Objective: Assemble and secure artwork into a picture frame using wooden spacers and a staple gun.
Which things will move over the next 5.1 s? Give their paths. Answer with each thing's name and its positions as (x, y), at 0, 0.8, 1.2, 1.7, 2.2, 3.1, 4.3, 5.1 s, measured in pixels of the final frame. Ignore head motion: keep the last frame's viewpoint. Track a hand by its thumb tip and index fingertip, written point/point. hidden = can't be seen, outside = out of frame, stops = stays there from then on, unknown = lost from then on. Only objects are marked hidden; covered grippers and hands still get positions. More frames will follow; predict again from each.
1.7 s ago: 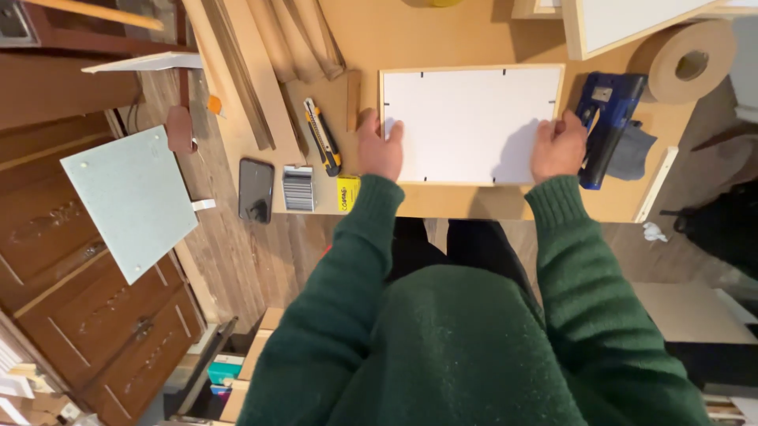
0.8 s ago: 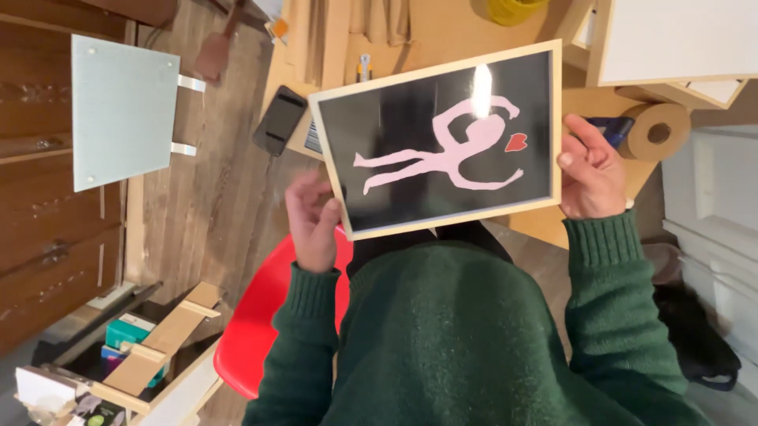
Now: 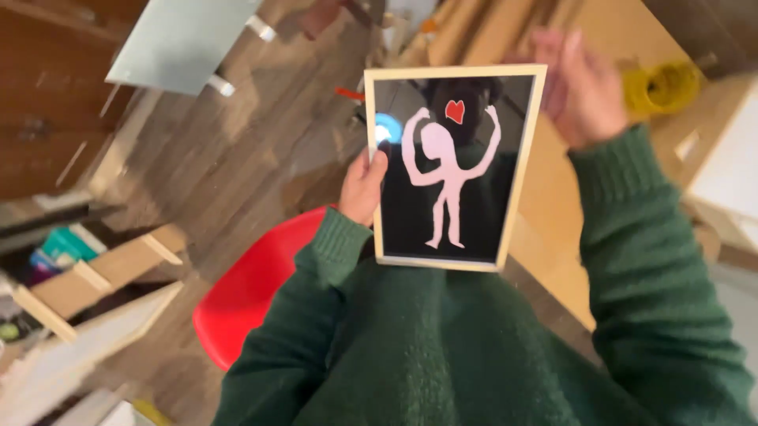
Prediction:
wooden frame with pink figure and heart artwork: (450, 168) (270, 109) (85, 52) outside outside outside hidden hidden
left hand: (382, 156)/(393, 147) (200, 149)/(218, 133) (51, 95)/(63, 77) outside (52, 55)/(48, 48) (146, 139)/(167, 144) (165, 142)/(186, 145) (139, 139)/(158, 146)
right hand: (563, 52)/(528, 56) (364, 119)/(371, 144) outside outside outside outside outside (233, 49)/(244, 52)

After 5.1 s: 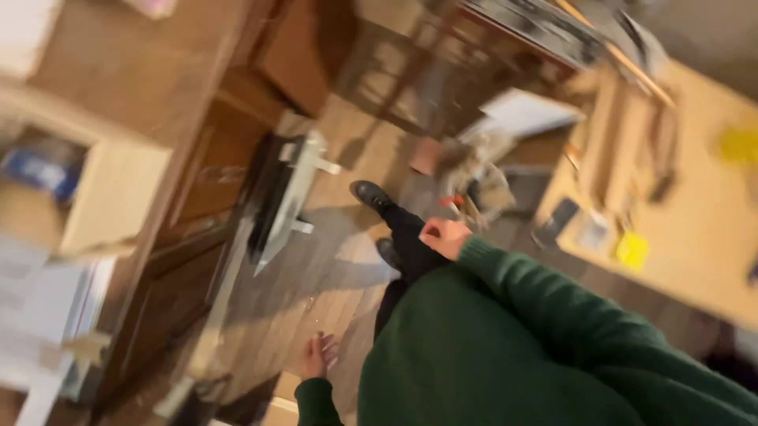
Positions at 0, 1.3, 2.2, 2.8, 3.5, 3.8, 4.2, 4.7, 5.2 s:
wooden frame with white backing: hidden outside outside outside (708, 249) (709, 250) (707, 249) (730, 244) (730, 244)
left hand: (318, 336)/(326, 332) (677, 267)/(679, 244) outside (755, 297)/(723, 255) (660, 257)/(644, 227) (669, 259)/(651, 227) (671, 260)/(652, 228) (660, 216)/(657, 195) (657, 218)/(640, 205)
right hand: (423, 240)/(426, 237) outside outside outside (719, 282)/(731, 273) (723, 283)/(731, 271) (726, 281)/(735, 270) outside outside

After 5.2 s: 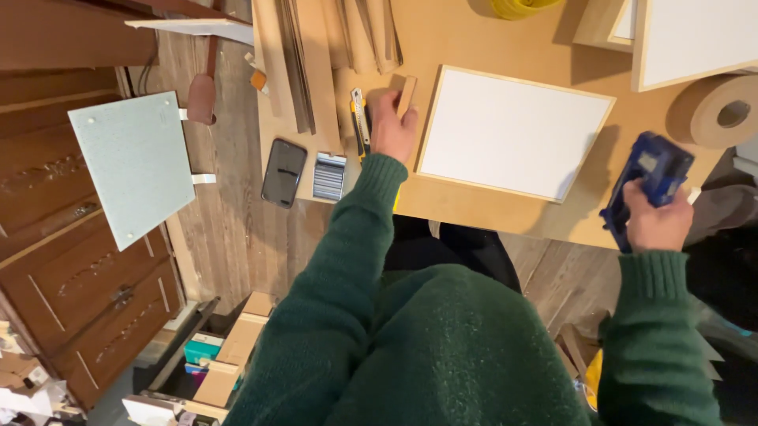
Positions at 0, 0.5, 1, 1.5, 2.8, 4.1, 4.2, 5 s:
blue staple gun: (646, 187) (510, 133) (478, 113) (476, 112) (465, 155) (461, 158) (461, 159) (467, 157)
small wooden block: (406, 98) (432, 95) (438, 89) (439, 90) (428, 127) (428, 129) (428, 129) (407, 153)
left hand: (413, 108)/(393, 92) (438, 111)/(422, 90) (442, 113)/(423, 76) (444, 115)/(424, 78) (430, 156)/(413, 115) (430, 157)/(413, 118) (429, 157)/(414, 118) (420, 181)/(408, 168)
right hand: (635, 191)/(645, 184) (505, 151)/(521, 140) (478, 128)/(490, 115) (478, 128)/(491, 115) (466, 171)/(482, 162) (465, 176)/(479, 163) (464, 175)/(478, 162) (479, 180)/(492, 148)

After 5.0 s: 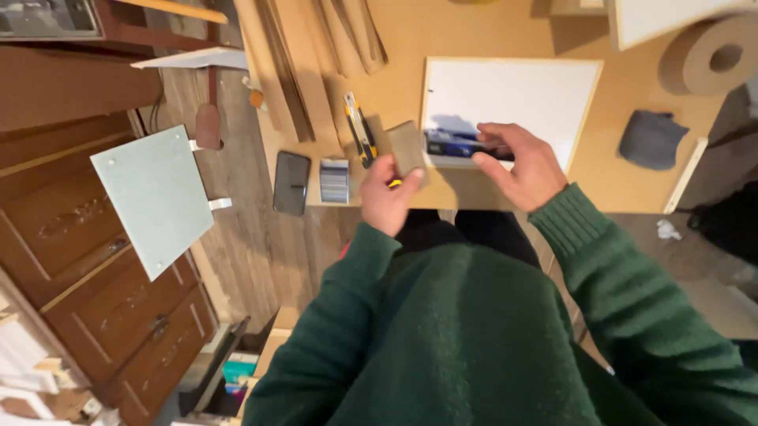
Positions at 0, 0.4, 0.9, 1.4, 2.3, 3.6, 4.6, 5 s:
blue staple gun: (464, 144) (483, 146) (476, 144) (567, 118) (588, 102) (583, 113) (561, 153) (563, 153)
small wooden block: (406, 149) (584, 156) (611, 95) (614, 92) (617, 95) (619, 106) (604, 136) (602, 137)
left hand: (422, 173)/(409, 163) (504, 195)/(500, 185) (457, 143)/(459, 146) (533, 136)/(539, 113) (549, 119)/(558, 96) (551, 130)/(545, 115) (535, 168)/(529, 156) (538, 168)/(530, 157)
right hand: (476, 163)/(485, 132) (570, 164)/(573, 154) (584, 107)/(607, 97) (584, 108)/(609, 92) (587, 111)/(611, 91) (591, 117)/(609, 106) (578, 153)/(596, 139) (577, 155)/(594, 139)

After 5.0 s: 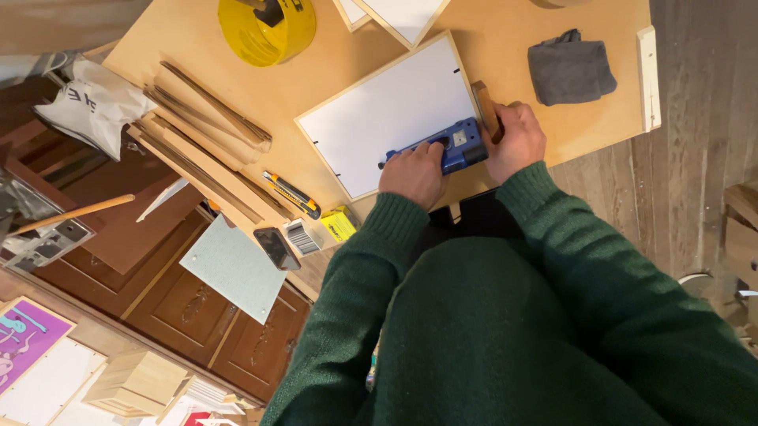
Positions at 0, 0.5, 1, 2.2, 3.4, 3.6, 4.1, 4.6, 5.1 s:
blue staple gun: (449, 148) (451, 147) (441, 172) (368, 173) (340, 146) (342, 146) (357, 149) (416, 129) (403, 115)
small wooden block: (486, 109) (488, 108) (468, 121) (302, 107) (334, 92) (335, 93) (331, 93) (371, 69) (383, 64)
left hand: (442, 167)/(434, 155) (443, 163)/(434, 157) (432, 193)/(424, 175) (329, 175)/(320, 155) (326, 114)/(320, 90) (327, 114)/(322, 91) (329, 112)/(318, 93) (367, 89)/(357, 69) (382, 80)/(377, 56)
right hand: (483, 128)/(491, 105) (483, 126)/(493, 105) (474, 131)/(479, 108) (355, 182)/(370, 172) (333, 163)/(346, 158) (336, 160)/(349, 158) (354, 168)/(367, 159) (409, 145)/(418, 134) (398, 134)/(412, 131)

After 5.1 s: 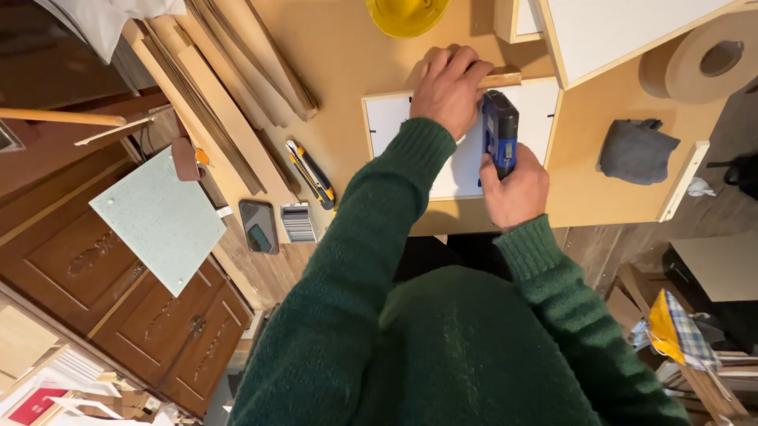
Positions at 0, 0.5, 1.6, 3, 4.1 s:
blue staple gun: (499, 140) (498, 139) (555, 237) (433, 171) (491, 155)
small wooden block: (493, 79) (493, 79) (430, 204) (427, 202) (452, 211)
left hand: (479, 93)/(490, 69) (478, 97)/(488, 69) (437, 195)/(423, 193) (422, 204)/(409, 197) (444, 208)/(441, 204)
right hand: (488, 157)/(498, 158) (488, 152)/(499, 157) (554, 246)/(558, 230) (437, 161)/(423, 158) (513, 152)/(490, 135)

